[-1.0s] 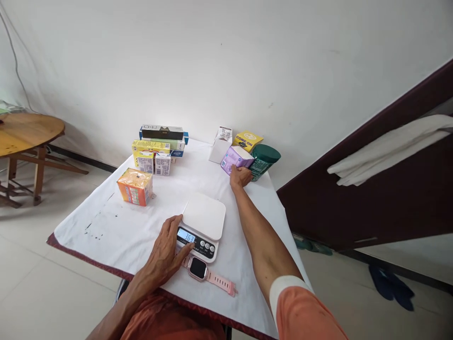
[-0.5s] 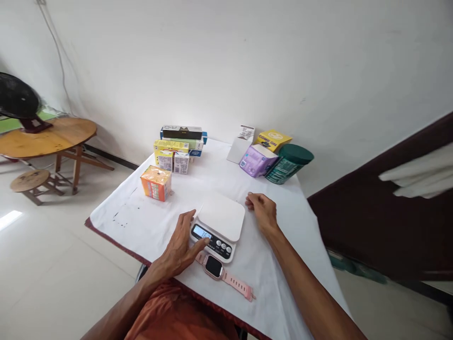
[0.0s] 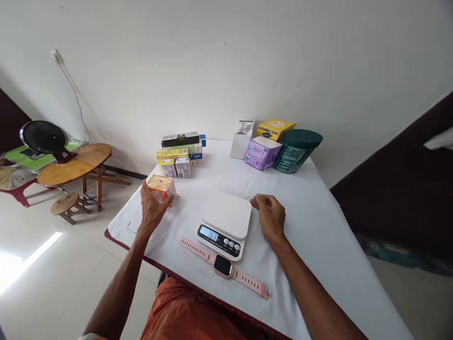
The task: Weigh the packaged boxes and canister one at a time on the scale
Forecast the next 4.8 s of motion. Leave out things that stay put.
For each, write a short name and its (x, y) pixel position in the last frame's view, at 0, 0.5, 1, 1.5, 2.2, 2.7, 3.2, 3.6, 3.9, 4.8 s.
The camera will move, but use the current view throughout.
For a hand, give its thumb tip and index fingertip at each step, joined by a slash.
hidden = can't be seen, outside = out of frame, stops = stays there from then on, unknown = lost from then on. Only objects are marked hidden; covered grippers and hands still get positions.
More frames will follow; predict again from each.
orange box: (162, 190) (200, 191) (227, 197) (229, 199) (298, 165) (290, 168) (286, 166) stops
small yellow and white box: (168, 168) (168, 168) (168, 168) (168, 168) (168, 168) (168, 168) (168, 168) (168, 168) (172, 164) (231, 199)
left hand: (171, 195)/(148, 179) (205, 201)/(183, 177) (234, 210)/(214, 182) (221, 209)/(238, 174) (296, 170)/(295, 151) (286, 171)/(291, 156) (196, 158)/(187, 142) (180, 167)/(158, 149) (181, 171)/(170, 156) (235, 201)/(227, 192)
right hand: (256, 194)/(255, 198) (261, 190)/(257, 198) (265, 189)/(259, 200) (269, 188)/(261, 200) (273, 191)/(267, 198) (270, 193)/(264, 198) (260, 194)/(257, 201) stops

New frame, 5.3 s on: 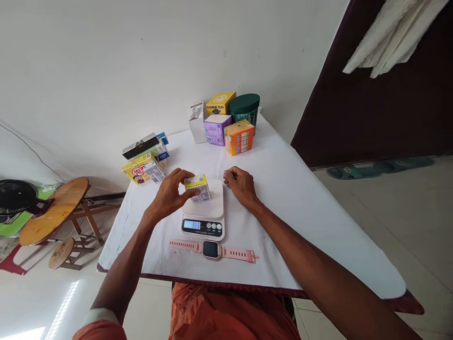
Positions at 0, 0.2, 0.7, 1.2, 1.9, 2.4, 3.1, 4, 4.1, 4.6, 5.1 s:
small yellow and white box: (197, 188) (201, 155) (220, 141) (217, 143) stops
small white and blue box: (154, 172) (154, 172) (154, 172) (154, 172) (152, 172) (196, 187) (190, 152) (201, 142) stops
long black and white box: (140, 145) (140, 145) (140, 145) (140, 145) (140, 145) (140, 145) (140, 145) (140, 145) (140, 145) (143, 145) (138, 136)
left hand: (198, 189)/(196, 180) (199, 156)/(195, 148) (217, 142)/(217, 133) (173, 158)/(164, 145) (159, 173)/(144, 167) (206, 193)/(190, 180) (186, 155)/(183, 146) (197, 151)/(192, 134) (188, 153)/(184, 137) (144, 153)/(134, 146) (135, 150)/(126, 144)

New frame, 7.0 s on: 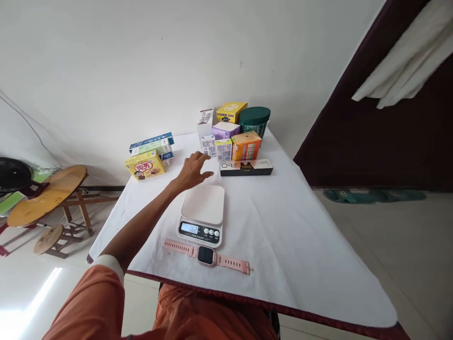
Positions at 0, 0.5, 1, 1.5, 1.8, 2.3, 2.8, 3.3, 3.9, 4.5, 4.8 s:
yellow snack box: (146, 165) (146, 165) (147, 167) (158, 162) (200, 188) (201, 189) (245, 149) stops
left hand: (210, 173)/(211, 159) (155, 163)/(139, 149) (146, 173)/(136, 159) (153, 167)/(144, 160) (187, 191)/(181, 180) (189, 197)/(187, 179) (231, 151)/(225, 140) (239, 151)/(231, 132) (230, 155)/(225, 132) (160, 155)/(155, 147) (154, 157)/(152, 146)

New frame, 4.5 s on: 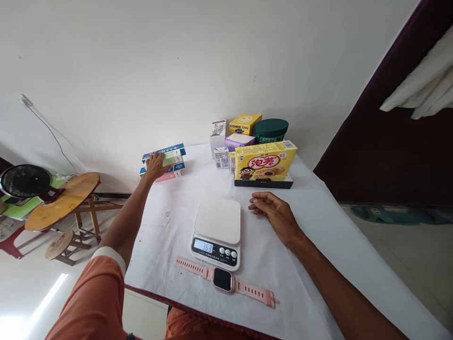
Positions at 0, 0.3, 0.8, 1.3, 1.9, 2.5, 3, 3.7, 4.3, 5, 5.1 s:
light green toothpaste box: (164, 159) (165, 159) (216, 195) (227, 214) (221, 213) (268, 198) (274, 190) stops
blue toothpaste box: (164, 151) (164, 151) (164, 151) (164, 151) (164, 151) (164, 151) (164, 151) (166, 153) (166, 145) (214, 211) (215, 210)
left hand: (171, 165)/(166, 156) (165, 167)/(163, 156) (205, 206)/(208, 188) (217, 231)/(221, 205) (205, 230)/(208, 205) (245, 207)/(245, 189) (256, 197)/(255, 182) (164, 158)/(159, 149) (159, 155)/(154, 146) (201, 220)/(201, 198) (202, 221)/(203, 197)
right hand: (250, 197)/(252, 197) (249, 198)/(251, 198) (252, 197)/(254, 198) (252, 193)/(247, 202) (255, 187)/(246, 199) (407, 173)/(346, 180) (300, 182)/(276, 195) (263, 193)/(254, 205) (263, 190)/(254, 204) (282, 208)/(274, 226) (277, 220)/(275, 240)

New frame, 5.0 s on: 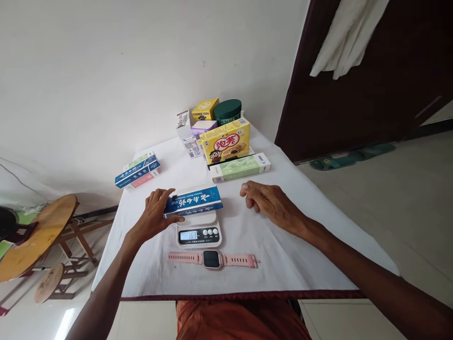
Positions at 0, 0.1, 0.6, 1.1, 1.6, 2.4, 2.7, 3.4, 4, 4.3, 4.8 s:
blue toothpaste box: (193, 202) (194, 201) (229, 163) (240, 155) (237, 160) stops
blue toothpaste box: (137, 171) (137, 171) (137, 171) (137, 171) (137, 171) (137, 171) (139, 168) (149, 189) (145, 192) stops
pink toothpaste box: (142, 179) (142, 179) (142, 179) (142, 179) (142, 179) (142, 179) (142, 179) (142, 179) (146, 176) (142, 172) (187, 201)
left hand: (183, 214)/(178, 193) (184, 215)/(181, 191) (215, 176)/(211, 161) (227, 163)/(221, 151) (144, 181)/(143, 175) (142, 159)/(136, 157) (147, 174)/(139, 165) (146, 184)/(140, 179) (144, 185)/(135, 180) (139, 183)/(129, 178) (173, 210)/(169, 197)
right hand: (243, 182)/(244, 200) (242, 194)/(247, 212) (238, 205)/(248, 218) (239, 209)/(246, 219) (237, 211)/(243, 219) stops

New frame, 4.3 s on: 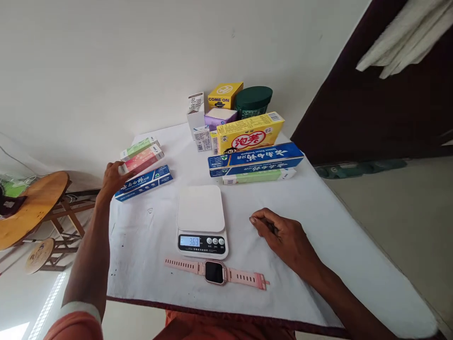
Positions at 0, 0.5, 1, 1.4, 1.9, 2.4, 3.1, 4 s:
blue toothpaste box: (144, 183) (144, 183) (144, 183) (144, 183) (144, 183) (144, 183) (163, 188) (206, 210)
pink toothpaste box: (141, 161) (192, 206) (198, 211) (215, 201) (264, 149) (258, 158) stops
left hand: (136, 172)/(126, 165) (175, 213)/(171, 195) (184, 225)/(181, 192) (200, 212)/(196, 191) (255, 158)/(244, 138) (156, 184)/(147, 168) (151, 205)/(145, 186) (190, 224)/(190, 197)

